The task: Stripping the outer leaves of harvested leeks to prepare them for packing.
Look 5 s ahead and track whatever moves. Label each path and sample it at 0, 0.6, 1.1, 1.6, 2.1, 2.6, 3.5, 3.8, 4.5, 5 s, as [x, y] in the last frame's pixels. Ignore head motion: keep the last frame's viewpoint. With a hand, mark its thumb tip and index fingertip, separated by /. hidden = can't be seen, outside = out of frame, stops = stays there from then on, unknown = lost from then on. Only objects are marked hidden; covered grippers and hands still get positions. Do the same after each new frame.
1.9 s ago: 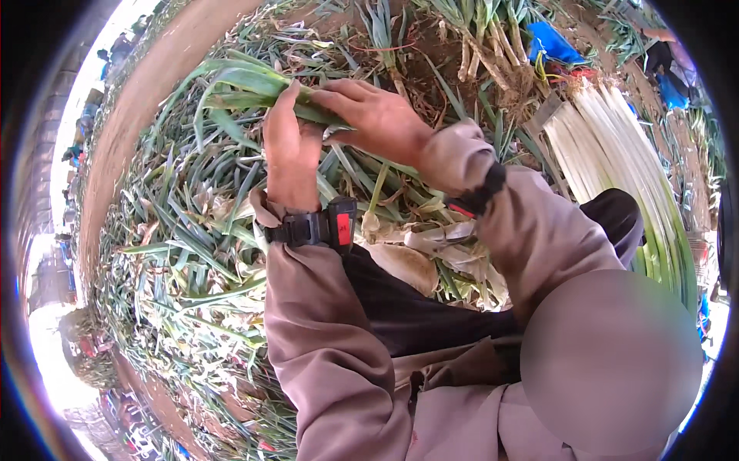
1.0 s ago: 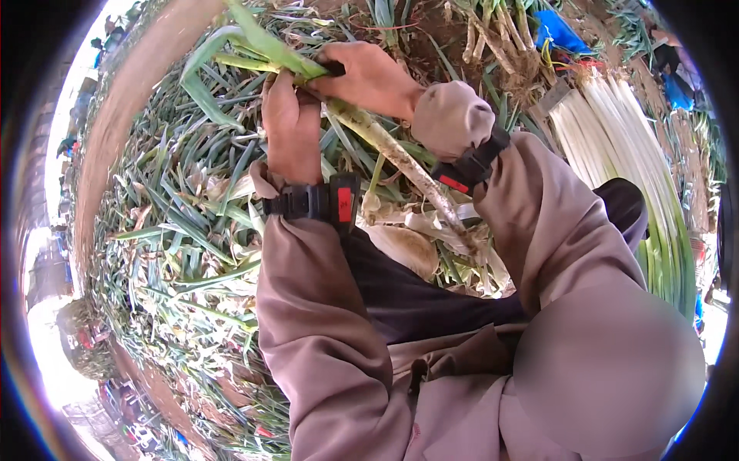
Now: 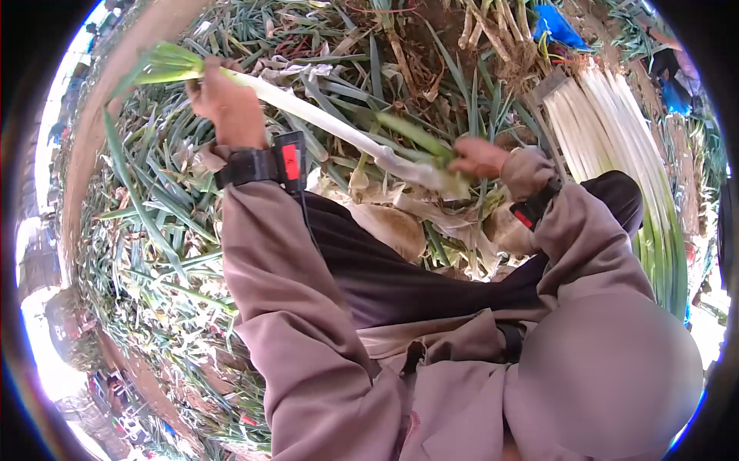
leek with short ragged leaves: [294, 106] [287, 89] [245, 121] [262, 95] [219, 88] [203, 66] outside outside outside outside
left hand: [217, 59]/[202, 60] [249, 68]/[256, 63] [193, 104]/[198, 100] [173, 93]/[187, 85] [142, 86]/[154, 76] [154, 48]/[177, 24] outside/[465, 20] outside/[473, 24] outside/[442, 24] outside/[408, 14]
right hand: [448, 171]/[451, 161] [331, 118]/[334, 101] [373, 159]/[393, 162] [588, 96]/[576, 79] [394, 146]/[381, 117] [491, 26]/[485, 22] outside outside outside outside

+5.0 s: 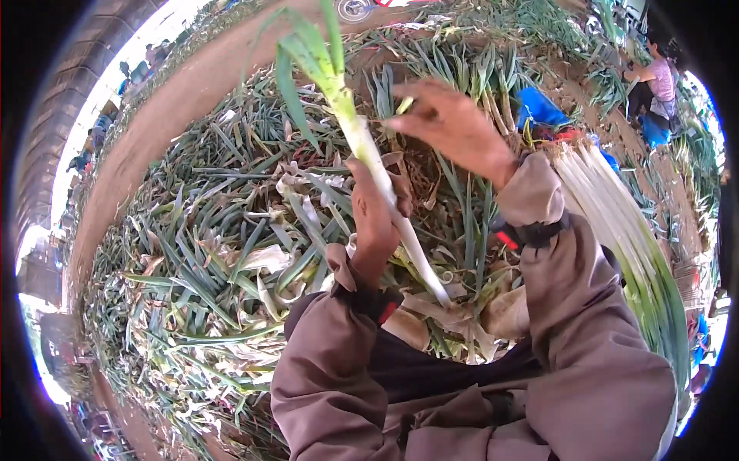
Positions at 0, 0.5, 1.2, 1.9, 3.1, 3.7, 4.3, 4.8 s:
leek with short ragged leaves: [372, 164] [366, 183] [278, 223] [355, 197] [376, 181] [397, 184] [373, 194] [345, 201]
thin white strip of leek skin: hidden [368, 157] [400, 197] [430, 237] stops
left hand: [346, 163]/[395, 169] [324, 155]/[358, 144] [208, 207]/[228, 198] [326, 165]/[357, 170] [377, 168]/[369, 138] [391, 171]/[369, 140] [334, 158]/[347, 150] [301, 161]/[305, 151]
right hand: [390, 121]/[398, 95] [365, 167]/[363, 165] unknown

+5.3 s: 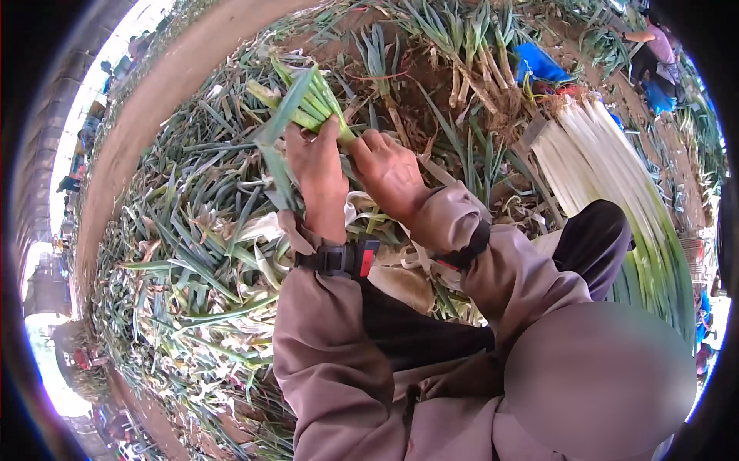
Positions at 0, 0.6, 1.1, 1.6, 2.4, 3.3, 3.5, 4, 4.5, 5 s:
leek with short ragged leaves: [356, 148] [333, 162] [314, 156] [276, 141] [330, 128] [355, 115] [362, 111] [380, 83] [355, 93] [289, 116]
left hand: [332, 117]/[311, 105] [291, 123]/[272, 119] [272, 120]/[254, 113] [243, 117]/[232, 110] [302, 99]/[305, 97] [348, 96]/[353, 100] [373, 99]/[360, 86] [397, 86]/[390, 83] [388, 88]/[386, 86] [349, 105]/[361, 91]
right hand: [356, 163]/[357, 152] [411, 250]/[406, 240] [367, 213]/[357, 209] [376, 203]/[382, 192] [325, 56]/[327, 66] [389, 36]/[340, 14] [416, 65]/[372, 50] [415, 63]/[415, 65] [437, 49]/[436, 45] [441, 97]/[440, 94]

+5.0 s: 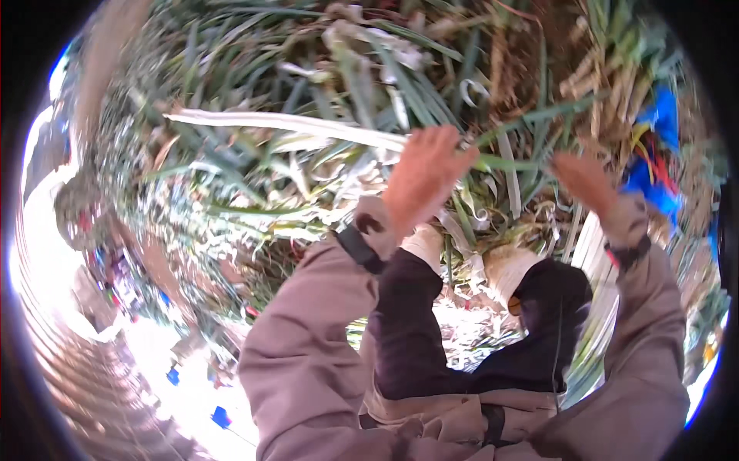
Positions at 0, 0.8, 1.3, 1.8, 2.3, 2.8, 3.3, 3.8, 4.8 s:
leek with short ragged leaves: [364, 137] [337, 449] hidden hidden hidden hidden hidden hidden hidden
leek with long green leaves: [502, 35] hidden hidden hidden [488, 37] [494, 25] outside hidden hidden
left hand: [449, 164]/[474, 150] [375, 451]/[365, 447] [295, 441]/[284, 440] [414, 351]/[445, 325] [461, 224]/[473, 219] [453, 214]/[461, 212] [388, 322]/[402, 309] [235, 383]/[238, 380] unknown
right hand: [551, 174]/[555, 167] [649, 300]/[643, 273] [444, 407]/[439, 388] [393, 384]/[379, 356] [485, 94]/[492, 89] [486, 89]/[497, 93] [687, 170]/[672, 174] unknown

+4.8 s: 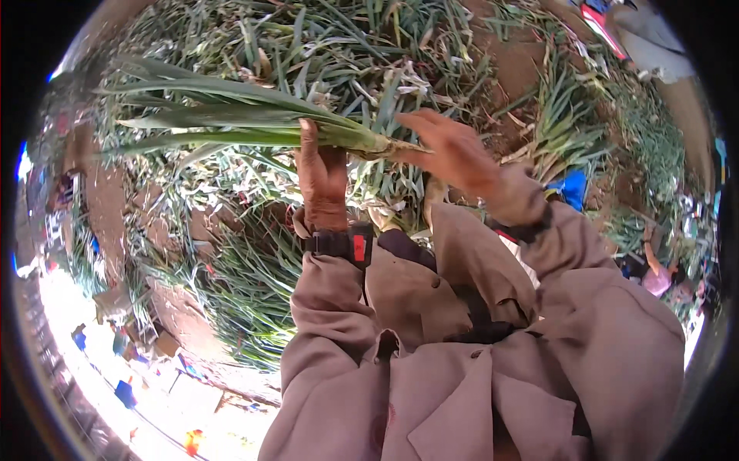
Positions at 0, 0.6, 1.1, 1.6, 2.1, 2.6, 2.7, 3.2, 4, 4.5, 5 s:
leek with long green leaves: [329, 134] [270, 171] [208, 277] [226, 274] [230, 254] [204, 285] [203, 285] [202, 272] [218, 270] [223, 251] [195, 259]
left hand: [296, 127]/[308, 110] [230, 182]/[222, 165] [184, 298]/[181, 272] [210, 284]/[208, 260] [205, 294]/[204, 263] [176, 314]/[173, 281] [176, 310]/[175, 272] [194, 272]/[204, 254] [201, 268]/[204, 251] [205, 257]/[217, 233] [168, 274]/[178, 258]
right hand: [401, 158]/[399, 123] [388, 123]/[393, 124] [457, 118]/[458, 110] [242, 268]/[236, 251] [305, 179]/[318, 174] [343, 172]/[350, 151] [268, 244]/[273, 220] [251, 267]/[248, 259] [245, 254]/[232, 235] [225, 247]/[231, 234] [283, 212]/[266, 201]

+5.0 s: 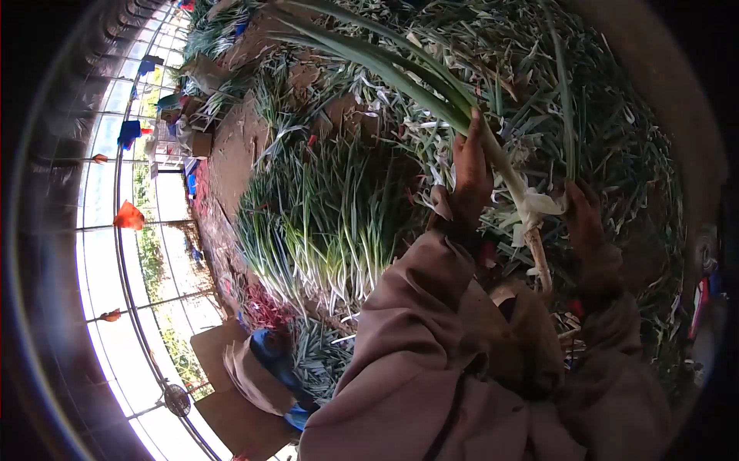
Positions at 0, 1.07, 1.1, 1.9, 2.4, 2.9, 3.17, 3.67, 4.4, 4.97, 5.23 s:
leek with long green leaves: [483, 136] [471, 122] [471, 123] [435, 128] [393, 156] [320, 187] [307, 206] [289, 252] [370, 201] [393, 203] [396, 217]
left hand: [471, 114]/[481, 119] [396, 59]/[409, 64] [394, 62]/[406, 66] [349, 73]/[357, 78] [342, 120]/[346, 121] [264, 173]/[266, 172] [255, 203]/[268, 193] [276, 235]/[282, 231] [383, 198]/[380, 191] [408, 213]/[411, 211] [408, 232]/[410, 232]
right hand: [565, 201]/[565, 184] [605, 302]/[610, 297] [605, 306]/[610, 300] [544, 257]/[538, 228] [528, 292]/[533, 263] [621, 181]/[619, 175] [484, 179]/[490, 146] [487, 248]/[490, 237] [362, 187]/[369, 187] [404, 187]/[407, 190] [430, 192]/[432, 192]

